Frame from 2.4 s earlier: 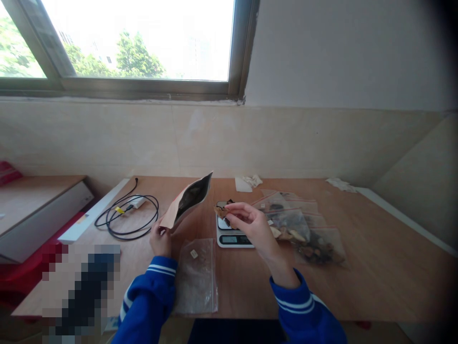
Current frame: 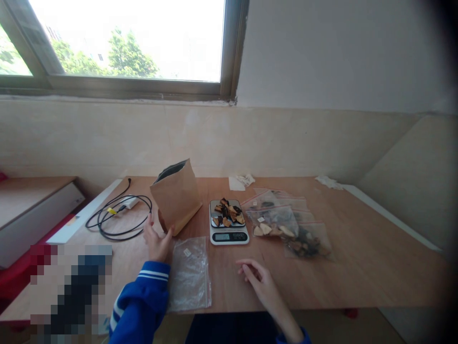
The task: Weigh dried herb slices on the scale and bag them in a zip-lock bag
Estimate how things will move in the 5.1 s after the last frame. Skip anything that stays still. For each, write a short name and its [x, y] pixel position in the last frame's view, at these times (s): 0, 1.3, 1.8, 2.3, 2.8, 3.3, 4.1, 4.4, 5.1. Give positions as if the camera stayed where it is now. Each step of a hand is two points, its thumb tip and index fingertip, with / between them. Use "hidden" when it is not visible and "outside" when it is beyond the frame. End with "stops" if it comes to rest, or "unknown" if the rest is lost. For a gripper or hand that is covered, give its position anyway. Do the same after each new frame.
brown kraft paper pouch: hidden [183, 197] [186, 190] [187, 187] [192, 185] stops
clear zip-lock bag: [189, 273] [192, 276] [192, 274] [191, 271] [194, 228] [206, 209] [193, 216] stops
dried herb slices: [228, 213] [228, 213] [228, 213] [228, 213] [228, 213] [228, 213] [223, 212] [226, 212] [202, 203]
right hand: [243, 265]/[236, 265] [174, 204]/[191, 187] [175, 196]/[170, 184] [187, 193]/[189, 174] [210, 218]/[210, 223] [232, 217]/[229, 218] [232, 215]/[229, 208] [240, 213]/[233, 206] [204, 208]/[198, 208]

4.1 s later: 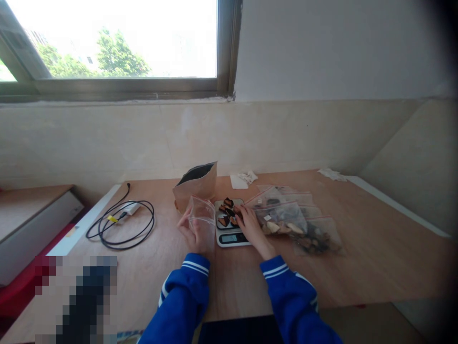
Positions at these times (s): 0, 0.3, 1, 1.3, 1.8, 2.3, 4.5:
dried herb slices: [229, 212] [232, 213] [209, 207] [208, 214] [227, 213] [230, 215] [212, 213]
right hand: [238, 215]/[235, 207] [246, 212]/[239, 205] [209, 211]/[203, 211] [212, 211]/[204, 210] [223, 217]/[228, 205] [234, 220]/[225, 210] [223, 207]/[217, 202]

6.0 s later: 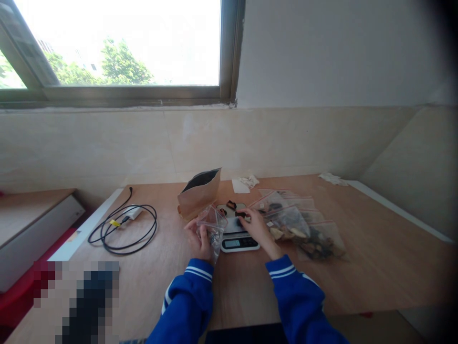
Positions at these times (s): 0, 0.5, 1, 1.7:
dried herb slices: [239, 215] [230, 206] [229, 213] [209, 236]
right hand: [241, 216]/[237, 212] [232, 203]/[228, 198] [228, 212]/[224, 209] [221, 220]/[225, 211]

